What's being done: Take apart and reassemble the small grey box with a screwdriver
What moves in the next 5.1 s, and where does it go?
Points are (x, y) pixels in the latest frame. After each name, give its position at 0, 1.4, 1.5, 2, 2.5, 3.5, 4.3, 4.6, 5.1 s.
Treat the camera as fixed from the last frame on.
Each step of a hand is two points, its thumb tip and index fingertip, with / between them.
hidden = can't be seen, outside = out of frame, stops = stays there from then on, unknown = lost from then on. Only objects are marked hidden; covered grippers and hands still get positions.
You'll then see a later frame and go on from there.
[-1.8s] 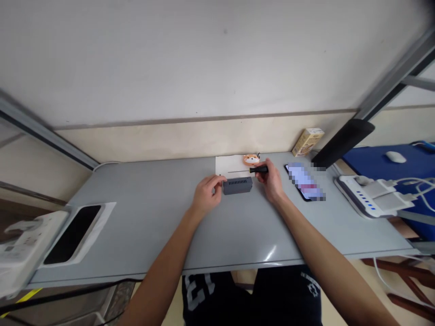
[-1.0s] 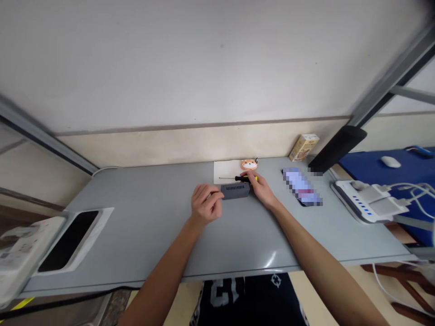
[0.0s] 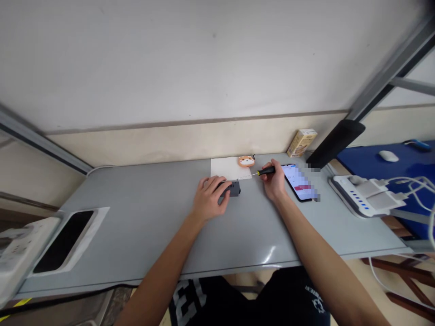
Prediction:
black and yellow screwdriver: (262, 172) (265, 170) (267, 170) (265, 171) (288, 172) (245, 196) (255, 183) stops
left hand: (227, 192)/(233, 184) (218, 182)/(222, 172) (213, 179)/(217, 171) (214, 180)/(214, 170) (219, 185)/(220, 180) (221, 183)/(224, 185) (230, 195)/(232, 194) (227, 188)/(229, 189) (217, 172)/(218, 172)
right hand: (272, 158)/(268, 168) (276, 159)/(272, 167) (278, 159)/(273, 166) (276, 160)/(272, 167) (307, 158)/(294, 168) (242, 188)/(239, 200) (266, 167)/(256, 179) (267, 166)/(258, 175) (266, 166)/(259, 175)

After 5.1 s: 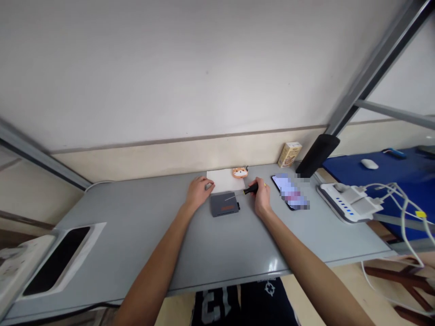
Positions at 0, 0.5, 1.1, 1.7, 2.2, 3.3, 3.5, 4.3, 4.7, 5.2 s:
black and yellow screwdriver: (249, 190) (253, 188) (247, 192) (247, 196) (244, 205) (255, 188) (257, 187) (260, 185) (260, 194) (251, 198)
small grey box body with circuit board: (224, 205) (227, 207) (223, 214) (218, 216) (221, 215) (218, 215) (218, 215) (222, 214) (223, 209) (231, 206)
grey box lid: (224, 203) (228, 205) (223, 213) (219, 214) (221, 213) (218, 213) (218, 213) (223, 212) (222, 207) (232, 204)
left hand: (213, 184)/(214, 184) (225, 205)/(225, 196) (219, 198)/(226, 198) (219, 197)/(225, 199) (219, 197)/(225, 199) (218, 188)/(218, 189) (215, 183)/(216, 182) (224, 213)/(224, 196) (219, 220)/(221, 198) (230, 218)/(226, 199)
right hand: (258, 177)/(251, 185) (262, 176)/(256, 183) (255, 180)/(249, 189) (255, 181)/(250, 192) (245, 186)/(244, 200) (264, 176)/(258, 183) (266, 176)/(262, 181) (271, 174)/(264, 180) (266, 179)/(262, 191) (259, 189)/(251, 201)

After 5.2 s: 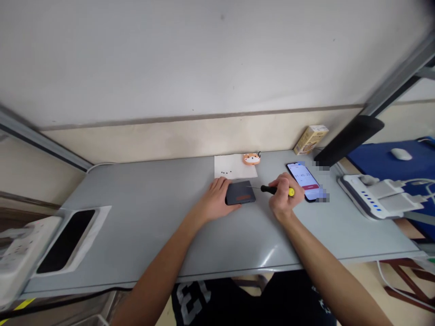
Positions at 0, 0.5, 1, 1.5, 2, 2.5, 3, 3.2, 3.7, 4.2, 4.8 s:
black and yellow screwdriver: (268, 189) (259, 191) (264, 186) (260, 180) (250, 167) (249, 167) (253, 167) (252, 170) (256, 170) stops
grey box lid: (240, 192) (251, 190) (259, 189) stops
left hand: (239, 207)/(235, 187) (236, 211)/(235, 182) (234, 208)/(235, 185) (235, 204)/(241, 190) (236, 204)/(241, 193) (236, 203)/(241, 193) (236, 203)/(240, 195) (236, 203)/(239, 195) (237, 203)/(240, 194) stops
right hand: (279, 180)/(267, 192) (267, 177)/(259, 192) (274, 171)/(265, 184) (256, 172)/(261, 173) (256, 156)/(248, 157) (255, 154)/(249, 159) (261, 152)/(259, 158) (262, 151)/(257, 158) (261, 155)/(262, 160) (263, 155)/(264, 163) (264, 154)/(260, 161)

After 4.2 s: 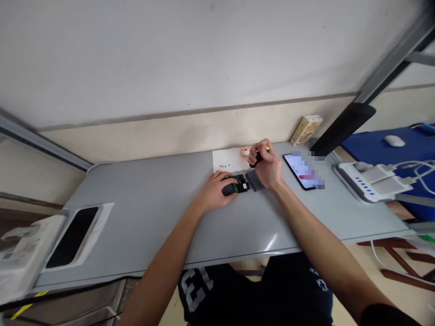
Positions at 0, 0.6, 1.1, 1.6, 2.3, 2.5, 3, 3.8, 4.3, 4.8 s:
right hand: (259, 145)/(261, 153) (260, 144)/(257, 151) (257, 146)/(254, 152) (260, 143)/(252, 151) (267, 139)/(255, 145) (262, 143)/(261, 152) (267, 143)/(258, 144) (263, 141)/(258, 151) (264, 141)/(256, 149) (259, 143)/(255, 149)

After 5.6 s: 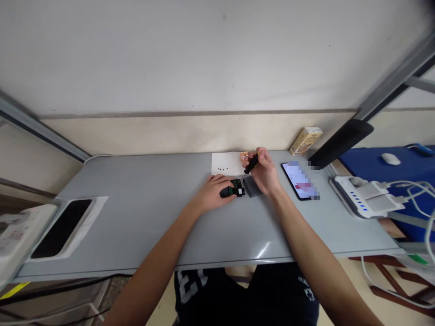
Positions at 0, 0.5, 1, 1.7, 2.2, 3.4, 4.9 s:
right hand: (261, 151)/(259, 155) (259, 152)/(257, 158) (253, 155)/(251, 158) (261, 151)/(252, 164) (261, 151)/(251, 165) (260, 151)/(250, 165) (265, 151)/(254, 166)

